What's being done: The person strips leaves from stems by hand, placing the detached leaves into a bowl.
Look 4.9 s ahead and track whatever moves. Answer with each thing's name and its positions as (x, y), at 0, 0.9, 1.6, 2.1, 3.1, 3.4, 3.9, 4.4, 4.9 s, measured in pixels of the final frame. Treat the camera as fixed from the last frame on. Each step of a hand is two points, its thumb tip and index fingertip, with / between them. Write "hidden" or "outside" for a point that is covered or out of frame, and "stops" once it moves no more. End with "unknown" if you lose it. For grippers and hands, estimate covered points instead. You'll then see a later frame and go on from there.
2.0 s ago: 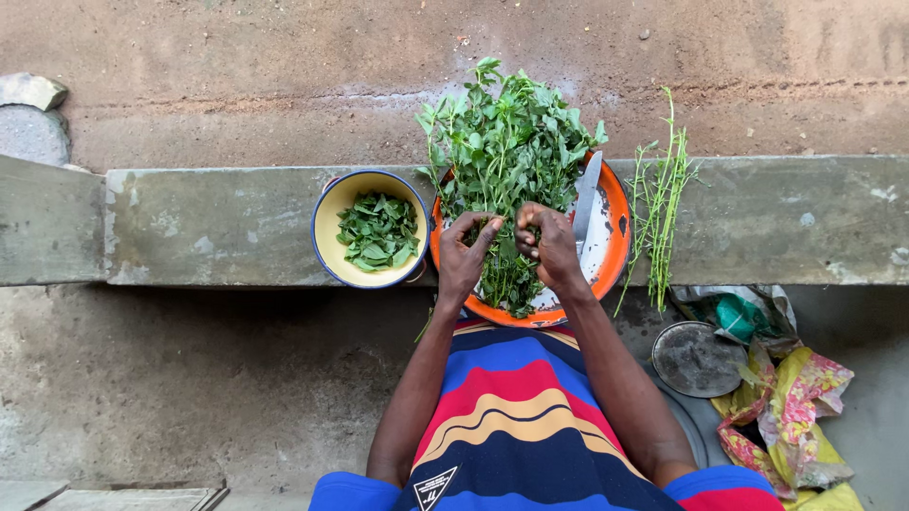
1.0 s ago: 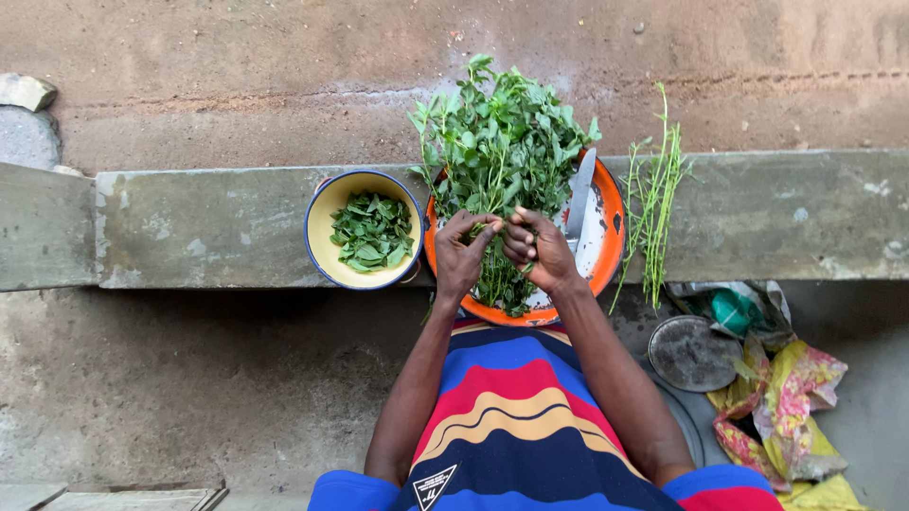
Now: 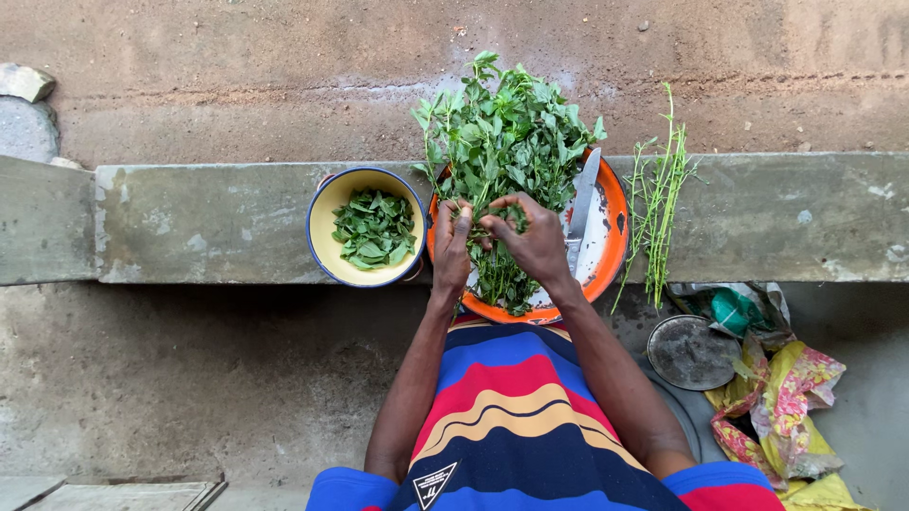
leafy green stem: (479, 203) (483, 206) (496, 207) (494, 207) (497, 209) (495, 203) (507, 203) (506, 204) (519, 200)
left hand: (463, 209)/(474, 210) (463, 213)/(470, 216) (472, 210)/(478, 210) (463, 206)/(474, 206) (476, 213)/(481, 215) (493, 221)/(488, 214) (507, 235)/(503, 228) (506, 235)/(501, 231) (523, 233)/(515, 216)
right hand: (487, 214)/(492, 211) (491, 215)/(492, 197) (547, 180)/(544, 196) (522, 202)/(513, 221) (522, 199)/(520, 220) (538, 197)/(535, 211) (535, 194)/(549, 230) (569, 175)/(558, 199) (551, 192)/(535, 206)

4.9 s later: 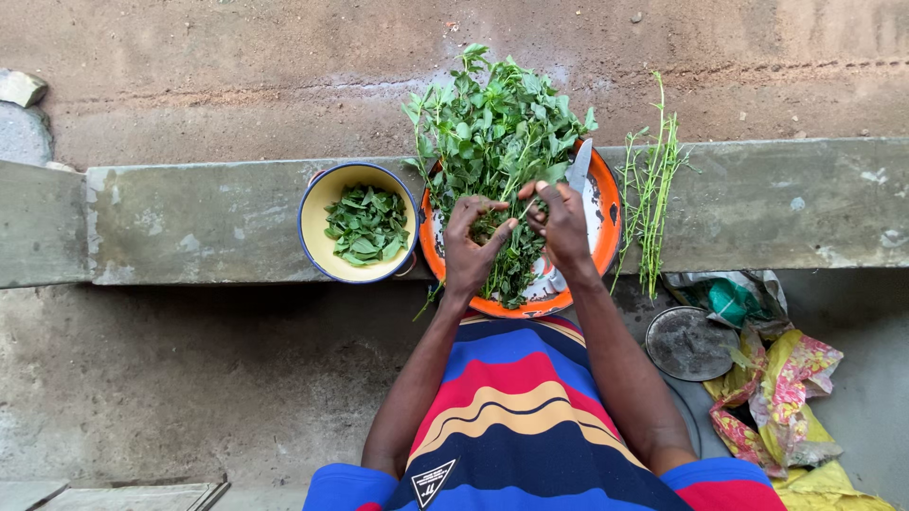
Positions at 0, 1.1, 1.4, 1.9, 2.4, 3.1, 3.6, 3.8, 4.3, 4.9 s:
leafy green stem: (508, 192) (506, 220) (503, 206) (507, 195) (502, 201) (501, 209) (487, 201) (491, 204) (487, 196) (488, 208)
left hand: (513, 225)/(505, 208) (495, 228)/(501, 230) (496, 222)/(495, 213) (500, 211)/(498, 200) (494, 209)/(499, 199) (500, 216)/(506, 206) (470, 205)/(473, 201) (486, 215)/(480, 202) (481, 210)/(479, 201) (489, 214)/(488, 206)
right hand: (541, 184)/(526, 198) (528, 202)/(535, 222) (531, 197)/(531, 221) (537, 187)/(520, 207) (521, 187)/(514, 216) (509, 197)/(505, 219) (522, 221)/(523, 230) (524, 199)/(527, 229) (512, 199)/(512, 230) (489, 208)/(502, 206)

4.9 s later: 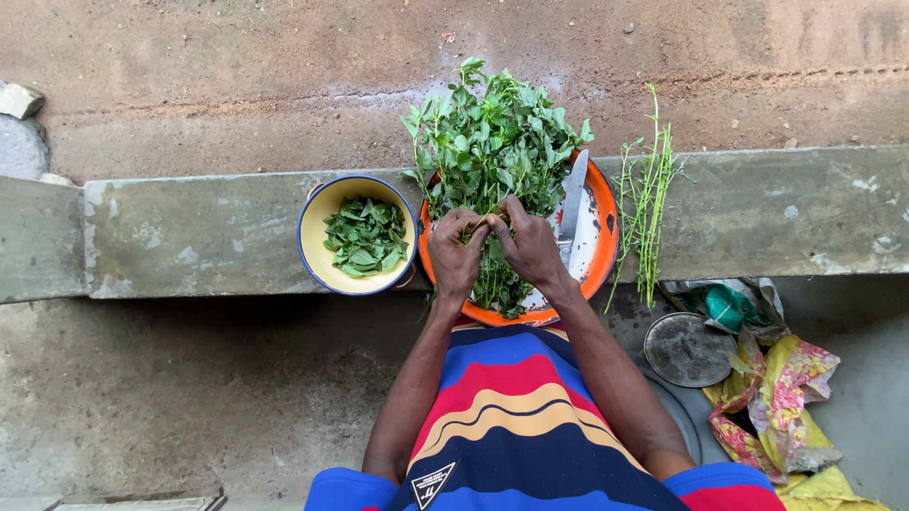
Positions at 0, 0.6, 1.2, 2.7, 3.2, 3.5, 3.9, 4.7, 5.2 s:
leafy green stem: (487, 217) (496, 218) (474, 205) (493, 205) hidden hidden hidden hidden hidden
left hand: (488, 223)/(487, 215) (491, 224)/(494, 216) (473, 217)/(479, 200) (505, 207)/(502, 212) (487, 202)/(492, 207) (493, 203)/(487, 197) (486, 197)/(484, 190) (411, 181)/(427, 186) (405, 104)/(425, 92)
right hand: (488, 218)/(501, 216) (513, 216)/(507, 235) (533, 220)/(531, 228) (505, 189)/(509, 210) (547, 180)/(531, 185) (504, 203)/(492, 181) (495, 194)/(495, 213) (501, 195)/(512, 216) (506, 202)/(492, 205)

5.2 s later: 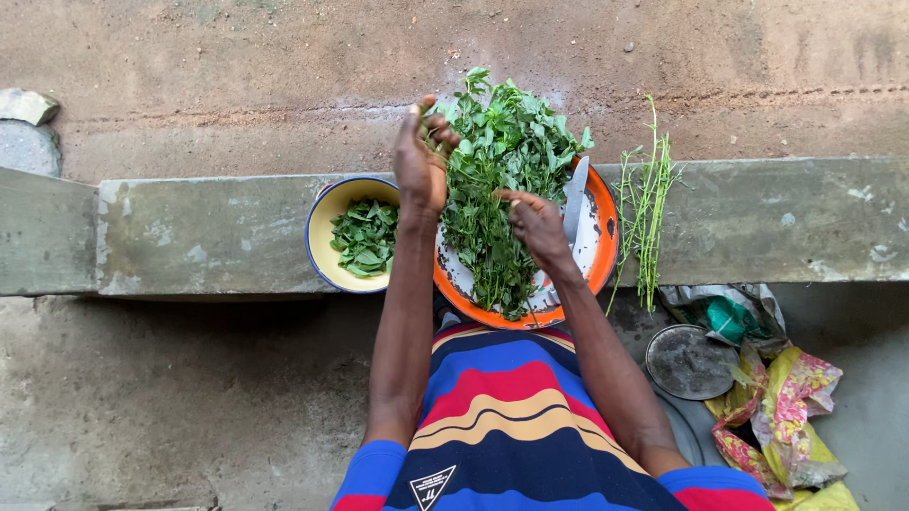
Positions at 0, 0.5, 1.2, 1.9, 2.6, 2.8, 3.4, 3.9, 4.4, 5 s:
leafy green stem: hidden hidden hidden hidden (555, 218) (641, 178) hidden hidden hidden hidden
bunch of leafy greens: (504, 169) (504, 169) (504, 169) (504, 169) (504, 169) (504, 169) (504, 169) (485, 163) (483, 162) (487, 170)
left hand: (414, 106)/(433, 97) (436, 209)/(453, 186) (383, 200)/(413, 170) (460, 206)/(469, 195) (486, 246)/(487, 240) (485, 245)/(488, 241) (475, 249)/(471, 254) (460, 238)/(458, 234) (459, 246)/(453, 232) (481, 242)/(464, 229)
right hand: (508, 204)/(494, 207) (498, 176)/(506, 199) (488, 168)/(458, 167) (492, 217)/(494, 189) (555, 222)/(557, 219) (635, 190)/(644, 187) (561, 214)/(558, 209) (471, 242)/(481, 235) (497, 233)/(499, 237) (541, 227)/(540, 222)

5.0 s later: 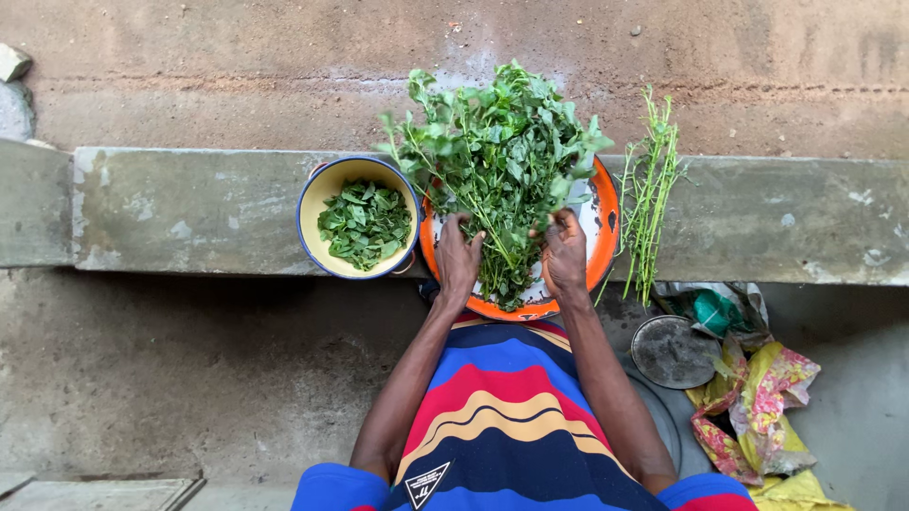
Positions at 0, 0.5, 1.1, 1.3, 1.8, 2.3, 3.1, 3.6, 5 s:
leafy green stem: hidden hidden hidden hidden (546, 168) (545, 168) (506, 162) (506, 179) (509, 171)
left hand: (482, 232)/(465, 217) (481, 252)/(462, 226) (477, 244)/(463, 236) (494, 243)/(489, 240) (502, 268)/(503, 258) (482, 247)/(483, 242) (498, 246)/(505, 239) (498, 249)/(498, 237) (500, 246)/(506, 241)
right hand: (546, 219)/(545, 214) (503, 231)/(494, 222) (524, 217)/(524, 216) (529, 215)/(531, 213) (538, 214)/(532, 207) (537, 195)/(536, 196) (535, 179)/(553, 160) (495, 248)/(519, 245) (516, 233)/(513, 248)

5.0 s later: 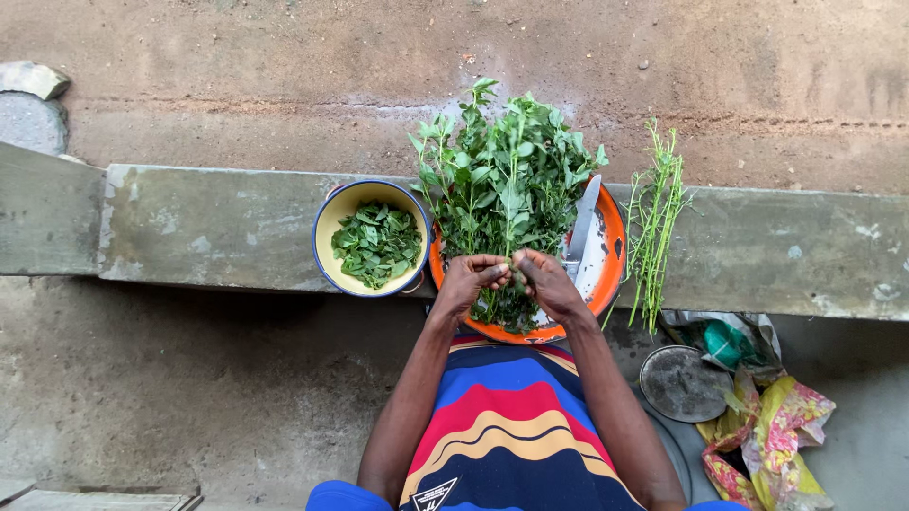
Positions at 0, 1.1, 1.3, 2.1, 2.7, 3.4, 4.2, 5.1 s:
leafy green stem: (513, 194) (506, 167) (497, 164) (524, 176) (538, 185) (532, 177) (528, 177) (521, 184)
left hand: (503, 267)/(509, 262) (498, 238)/(503, 233) (501, 237)/(504, 234) (503, 252)/(511, 254) (492, 251)/(506, 254) (486, 247)/(495, 250) (495, 253)/(504, 254) (510, 241)/(516, 241)
right hand: (519, 255)/(516, 269) (528, 222)/(514, 227) (511, 239)/(523, 230) (514, 238)/(512, 242) (531, 233)/(521, 233) (537, 228)/(517, 227) (547, 221)/(532, 219) (526, 237)/(517, 247)

